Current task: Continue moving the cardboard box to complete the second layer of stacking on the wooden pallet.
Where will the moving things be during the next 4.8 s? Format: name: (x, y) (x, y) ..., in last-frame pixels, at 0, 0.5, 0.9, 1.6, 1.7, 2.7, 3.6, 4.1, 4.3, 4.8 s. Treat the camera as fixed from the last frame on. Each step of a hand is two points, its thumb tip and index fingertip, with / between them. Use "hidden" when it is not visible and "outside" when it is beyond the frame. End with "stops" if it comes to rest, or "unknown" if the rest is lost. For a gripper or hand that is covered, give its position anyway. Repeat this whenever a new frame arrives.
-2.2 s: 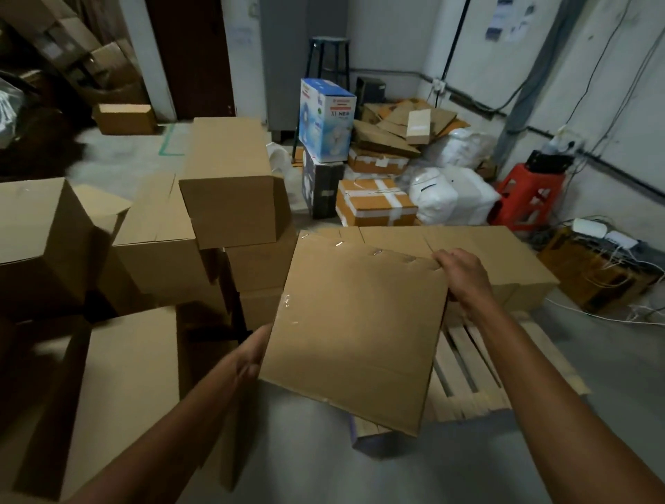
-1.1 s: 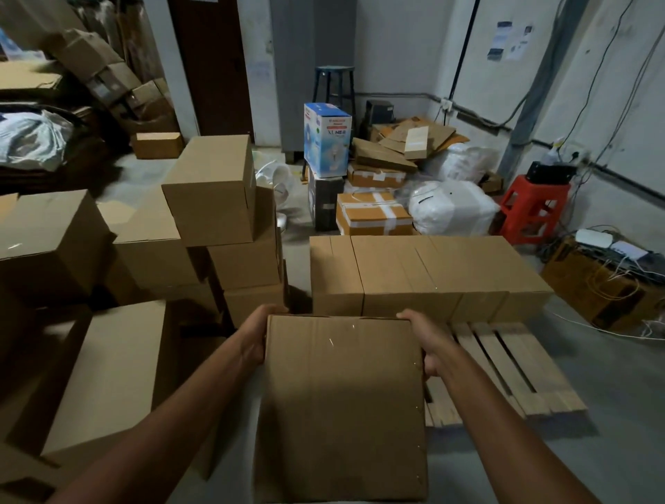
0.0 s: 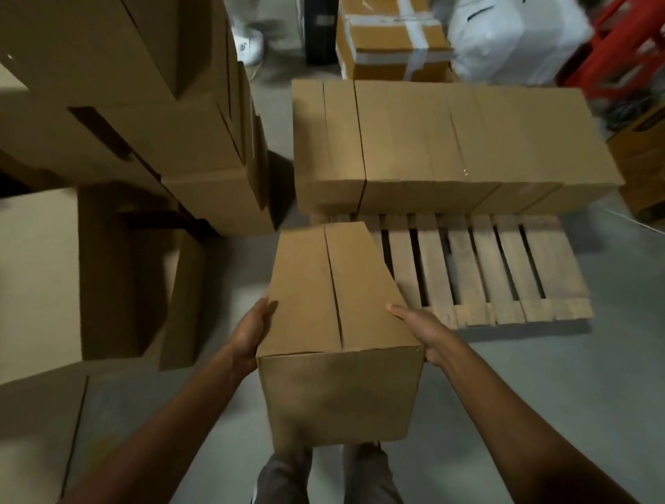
brown cardboard box: (338, 330) (344, 298) (338, 282) (334, 268) (334, 266) (336, 261) stops
left hand: (266, 296)/(290, 305) (281, 298)/(305, 306) (285, 297)/(307, 304) (294, 282)/(307, 285) (294, 278)/(306, 281) (301, 266)/(299, 277) (302, 271)/(297, 280) (307, 250)/(299, 248) (301, 233)/(291, 221) (179, 310)/(172, 248)
right hand: (383, 302)/(383, 316) (389, 304)/(392, 302) (376, 316)/(379, 308) (370, 303)/(378, 292) (369, 302)/(379, 288) (369, 297)/(379, 283) (369, 296)/(379, 281) (355, 272)/(372, 249) (353, 260)/(375, 230) (327, 314)/(377, 248)

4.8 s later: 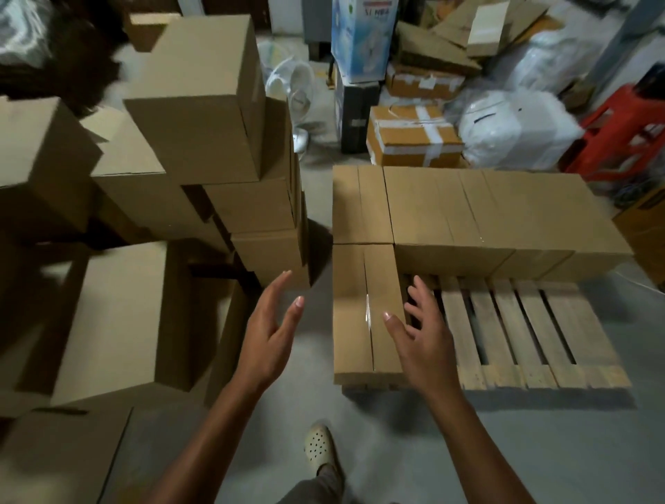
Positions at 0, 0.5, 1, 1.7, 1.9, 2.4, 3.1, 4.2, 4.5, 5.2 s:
brown cardboard box: (123, 324) (123, 324) (123, 324) (123, 324) (123, 324) (162, 331) (196, 321) (175, 332) (159, 331) (183, 357)
left hand: (301, 300)/(289, 268) (129, 491)/(136, 430) outside outside outside (28, 339)/(43, 348) (90, 354)/(105, 362) (28, 259)/(62, 267) outside/(10, 232) outside/(7, 261)
right hand: (385, 314)/(417, 274) (275, 447)/(304, 384) (85, 448)/(118, 394) (51, 349)/(76, 324) (74, 333)/(96, 315) (103, 347)/(127, 334) (162, 368)/(178, 352) (148, 275)/(159, 285) (106, 247)/(125, 264) (85, 327)/(95, 327)

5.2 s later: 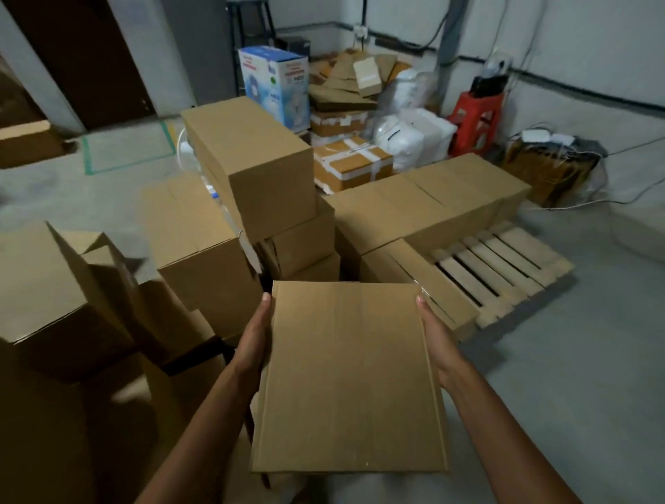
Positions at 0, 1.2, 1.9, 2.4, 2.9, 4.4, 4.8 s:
brown cardboard box: (350, 374) (657, 333) (631, 260) (605, 245) (532, 242) (462, 277) (460, 275)
left hand: (268, 296)/(297, 301) (616, 230)/(632, 254) (589, 191)/(604, 207) (581, 208)/(584, 218) (536, 239)/(526, 238) (466, 314)/(469, 312) (463, 313)/(464, 310)
right hand: (420, 297)/(395, 311) outside outside/(661, 212) (629, 195)/(630, 204) (569, 223)/(566, 230) (517, 295)/(505, 287) (513, 293)/(502, 283)

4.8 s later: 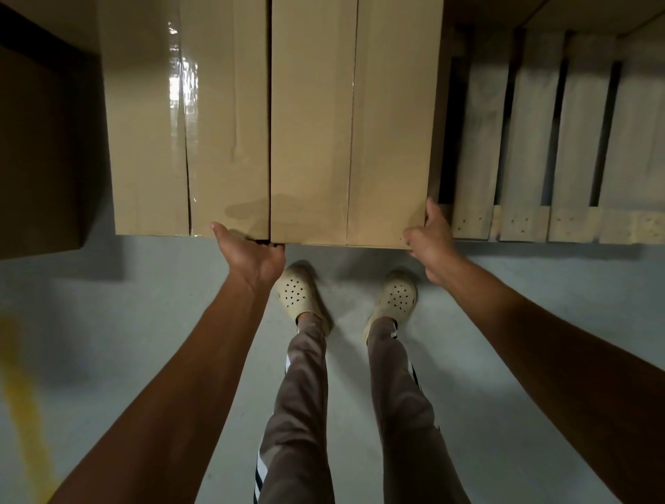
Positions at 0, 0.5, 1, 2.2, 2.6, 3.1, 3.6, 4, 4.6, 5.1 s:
brown cardboard box: (353, 121) (353, 121) (355, 111) (359, 96) (337, 61) stops
left hand: (218, 217)/(261, 206) (222, 214)/(264, 210) (225, 215)/(271, 223) (297, 248)/(276, 179) (266, 152)/(243, 84) unknown
right hand: (404, 238)/(422, 198) (401, 241)/(424, 200) (398, 240)/(431, 211) (354, 251)/(363, 181) (353, 178)/(390, 115) unknown

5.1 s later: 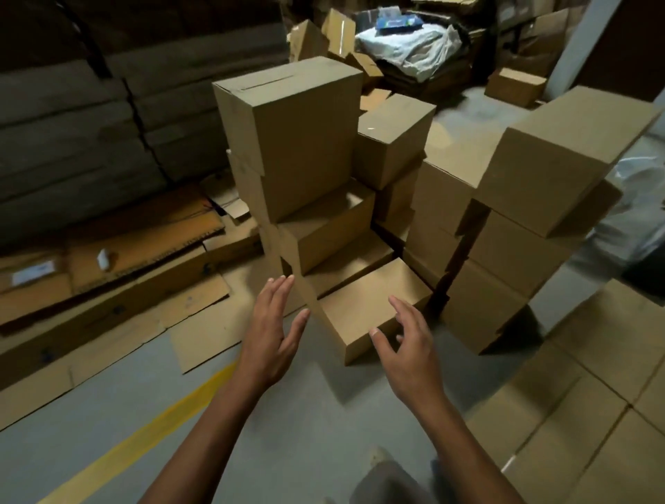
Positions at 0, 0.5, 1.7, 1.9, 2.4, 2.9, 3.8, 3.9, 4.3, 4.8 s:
brown cardboard box: (296, 114) (296, 114) (289, 115) (288, 118) (282, 123) (291, 125) (255, 270) (252, 295) (244, 467) outside
left hand: (305, 310)/(289, 274) (295, 170)/(281, 149) (228, 80)/(225, 80) (227, 78)/(228, 80) (220, 15)/(231, 36) outside (213, 61)/(251, 120) (212, 75)/(242, 131) (240, 224)/(254, 282) (477, 473)/outside
right hand: (374, 328)/(389, 293) (341, 181)/(352, 158) (263, 99)/(293, 110) (261, 98)/(289, 117) (281, 33)/(298, 43) (272, 12)/(286, 13) (195, 180)/(228, 208) (179, 215)/(222, 254) outside outside

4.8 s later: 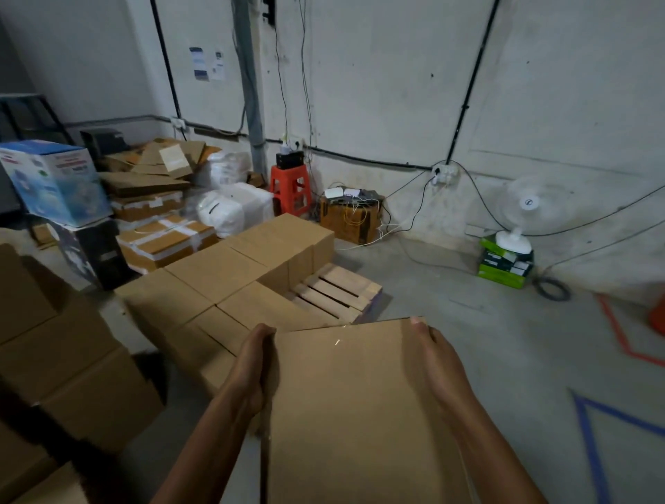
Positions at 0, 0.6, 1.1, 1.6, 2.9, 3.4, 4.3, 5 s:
brown cardboard box: (359, 416) (373, 305) (400, 246) (368, 235) (327, 275) (327, 301) (309, 288) (309, 288)
left hand: (277, 325)/(295, 339) (321, 250)/(331, 263) (355, 230)/(364, 242) (335, 230)/(338, 238) (320, 291)/(326, 292) (335, 337)/(345, 338) (313, 327)/(319, 328) (332, 321)/(311, 316)
right hand: (415, 314)/(408, 323) (409, 245)/(407, 262) (420, 207)/(415, 220) (377, 200)/(372, 211) (357, 278)/(351, 273) (365, 303)/(363, 304) (343, 303)/(342, 295) (342, 313)/(332, 293)

